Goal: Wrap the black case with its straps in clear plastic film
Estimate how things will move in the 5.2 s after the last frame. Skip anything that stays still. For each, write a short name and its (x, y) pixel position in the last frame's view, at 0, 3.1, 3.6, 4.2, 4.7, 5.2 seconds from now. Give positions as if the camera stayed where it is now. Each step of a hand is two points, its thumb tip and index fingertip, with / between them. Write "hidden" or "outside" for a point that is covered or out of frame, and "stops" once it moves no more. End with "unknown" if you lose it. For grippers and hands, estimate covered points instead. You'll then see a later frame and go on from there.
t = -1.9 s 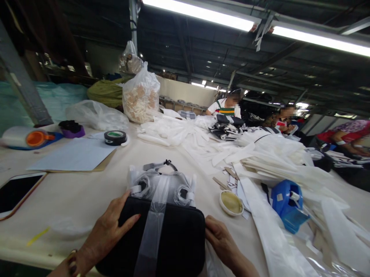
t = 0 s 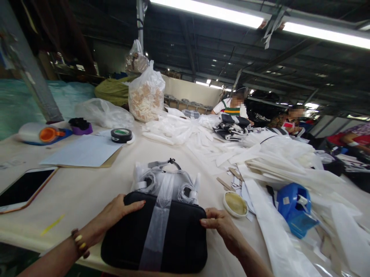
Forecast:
black case with plastic-wrapped straps: (157, 225) hidden hidden (165, 208) (169, 199) (169, 198)
right hand: (201, 224)/(205, 226) (218, 195)/(216, 192) unknown

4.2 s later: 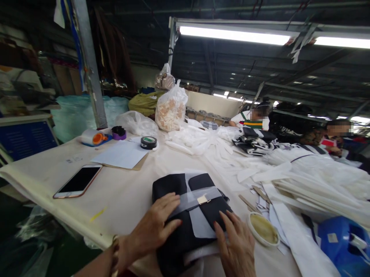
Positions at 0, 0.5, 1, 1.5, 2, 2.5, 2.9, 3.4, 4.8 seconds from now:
black case with plastic-wrapped straps: (190, 217) (190, 208) (191, 208) (193, 215) stops
left hand: (179, 224)/(184, 207) (189, 219)/(188, 199) (175, 181)/(173, 179) (175, 190)/(183, 185) (172, 192)/(180, 193) (175, 194)/(181, 194) (180, 199)/(180, 203) (173, 194)/(183, 191) (179, 195)/(182, 197)
right hand: (217, 225)/(220, 212) (219, 206)/(216, 195) (211, 226)/(208, 212) (221, 225)/(213, 217) (221, 227)/(214, 218) (224, 226)/(216, 219) (227, 225)/(217, 218) (227, 221)/(219, 216) (228, 226)/(219, 217)

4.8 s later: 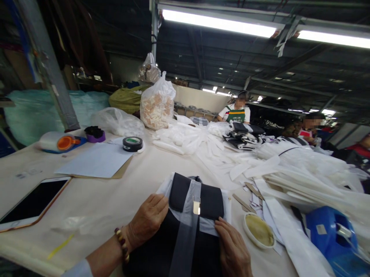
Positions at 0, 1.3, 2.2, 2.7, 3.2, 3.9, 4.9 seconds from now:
left hand: (168, 209)/(171, 209) (165, 215)/(171, 216) (169, 223)/(173, 224) (173, 226)/(183, 223) (180, 219)/(183, 224) (189, 231)/(185, 237) (196, 226)/(193, 225)
right hand: (224, 236)/(214, 226) (224, 232)/(215, 225) (215, 239)/(203, 231) (208, 240)/(199, 226) (202, 241)/(197, 228) (205, 234)/(192, 230) (203, 238)/(193, 228)

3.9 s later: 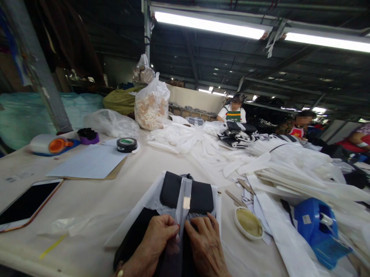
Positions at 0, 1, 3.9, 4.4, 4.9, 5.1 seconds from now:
black case with plastic-wrapped straps: (176, 229) (176, 227) (176, 214) stops
left hand: (181, 225)/(177, 231) (187, 219)/(185, 220) unknown
right hand: (196, 227)/(183, 224) (194, 231)/(184, 222) (194, 186)/(192, 189) (197, 188)/(195, 191) (198, 186)/(192, 185) (191, 182)/(187, 183)

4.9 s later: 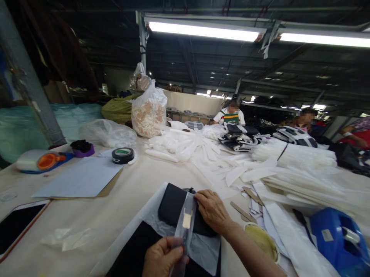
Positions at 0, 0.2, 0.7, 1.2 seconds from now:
right hand: (198, 201)/(192, 200) (191, 196)/(186, 197) (190, 199)/(186, 201) (190, 200)/(183, 200)

